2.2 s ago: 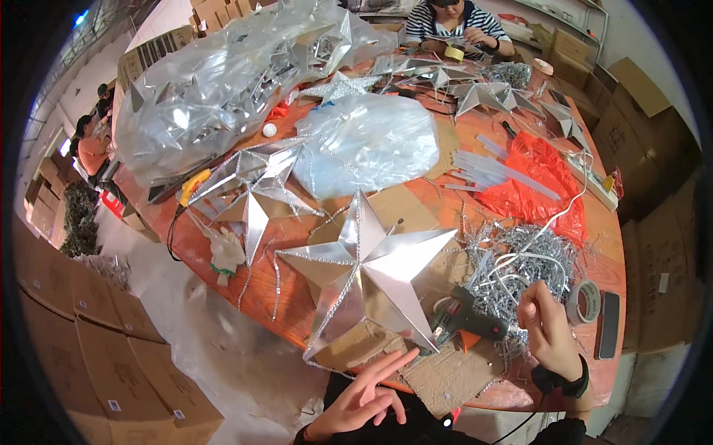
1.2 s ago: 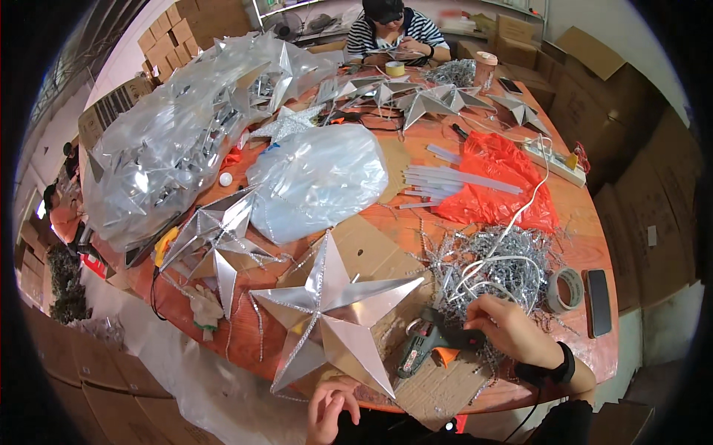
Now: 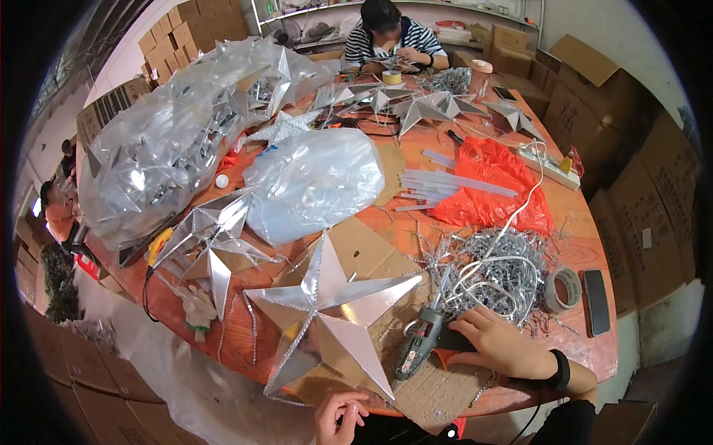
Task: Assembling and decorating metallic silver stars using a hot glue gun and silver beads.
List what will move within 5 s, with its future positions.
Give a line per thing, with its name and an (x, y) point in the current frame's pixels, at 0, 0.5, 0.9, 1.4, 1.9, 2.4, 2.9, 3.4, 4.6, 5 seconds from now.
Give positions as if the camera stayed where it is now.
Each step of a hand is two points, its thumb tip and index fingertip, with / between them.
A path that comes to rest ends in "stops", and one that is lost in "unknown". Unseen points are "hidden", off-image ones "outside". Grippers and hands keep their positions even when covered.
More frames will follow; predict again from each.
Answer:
dark green hot glue gun with orange trigger: (430, 335) (457, 326) (543, 218) (535, 242) (420, 312) (413, 308) (412, 302) (413, 304) (443, 337) (477, 370)
right hand: (451, 359)/(453, 329) (484, 348)/(481, 317) (562, 231)/(528, 252) (551, 281)/(527, 267) (416, 345)/(419, 324) (410, 338)/(418, 317) (415, 332)/(418, 311) (416, 336)/(422, 314) (451, 365)/(449, 344) (485, 389)/(482, 364)

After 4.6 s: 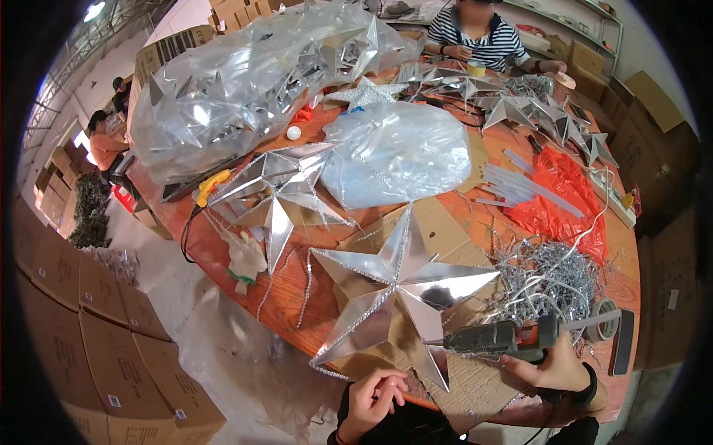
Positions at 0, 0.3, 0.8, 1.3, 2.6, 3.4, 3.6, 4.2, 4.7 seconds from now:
dark green hot glue gun with orange trigger: (507, 337) (525, 376) (524, 385) (525, 383) (490, 333) stops
left hand: (393, 381)/(401, 375) (392, 382)/(401, 375) (387, 379)/(396, 377) (387, 380)/(395, 377) (384, 382)/(392, 377) (391, 378)/(402, 376) (387, 372)/(396, 372) (390, 386)/(399, 384) outside/(436, 443)
right hand: (504, 368)/(507, 345) (524, 398)/(528, 372) (525, 413)/(532, 384) (526, 409)/(529, 381) (556, 278)/(557, 265) (566, 266)/(568, 261) (607, 257)/(609, 251) (590, 401)/(580, 399) outside

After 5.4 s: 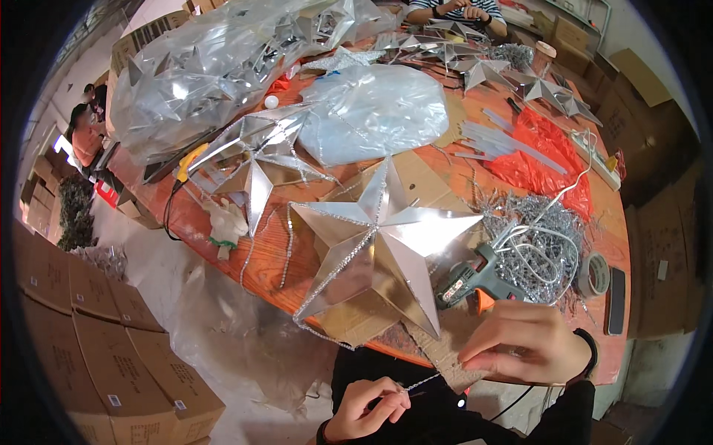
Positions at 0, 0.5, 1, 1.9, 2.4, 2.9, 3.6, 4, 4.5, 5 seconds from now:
silver bead strand: (432, 377) (437, 354) (440, 335) (458, 401) (461, 397) (433, 392) (397, 392) (433, 377) stops
left hand: (386, 396)/(389, 401) (387, 391)/(390, 401) (427, 392)/(440, 388) (466, 424)/(475, 416) (391, 407)/(397, 404) (345, 380)/(339, 378) (353, 369)/(353, 364) (431, 388)/(423, 384) (432, 384)/(423, 375) (426, 385)/(423, 379)
right hand: (475, 369)/(467, 356) (476, 326)/(467, 308) (456, 289)/(450, 272) (481, 408)/(454, 388) (531, 386)/(524, 373) (524, 391)/(517, 384) (477, 412)/(470, 403) (457, 389)/(448, 365) (443, 386)/(435, 371) (442, 386)/(437, 369)

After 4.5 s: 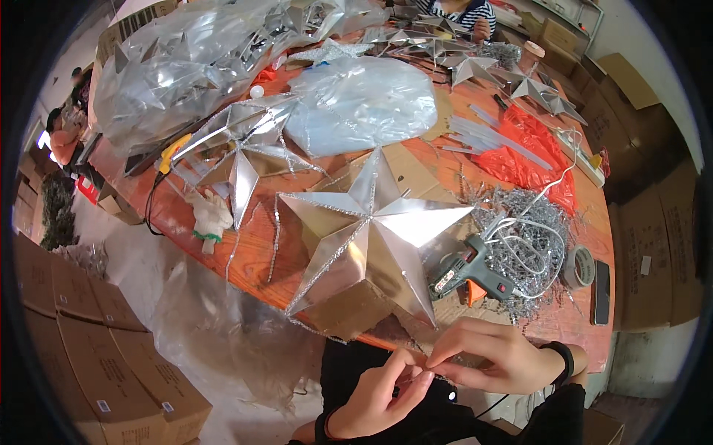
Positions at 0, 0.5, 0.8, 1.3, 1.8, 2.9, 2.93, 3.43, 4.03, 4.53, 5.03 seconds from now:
silver bead strand: (426, 368) (427, 367) (427, 361) (423, 360) (429, 361) (438, 312) (437, 311) (422, 299) (418, 294) stops
left hand: (429, 375)/(420, 366) (423, 376)/(420, 370) (424, 375)/(421, 367) (423, 373)/(418, 365) (419, 377)/(417, 369) (453, 392)/(456, 387) (454, 392)/(458, 385) (460, 388)/(469, 367) (464, 390)/(471, 374) (467, 384)/(476, 371) (472, 379)/(480, 371)
right hand: (443, 376)/(435, 361) (442, 376)/(437, 359) (439, 374)/(435, 357) (436, 372)/(431, 355) (449, 364)/(444, 343) (427, 251)/(426, 228) (424, 251)/(422, 226) (395, 238)/(399, 218) (392, 235)/(396, 220) (405, 234)/(400, 217) (418, 248)/(393, 222)

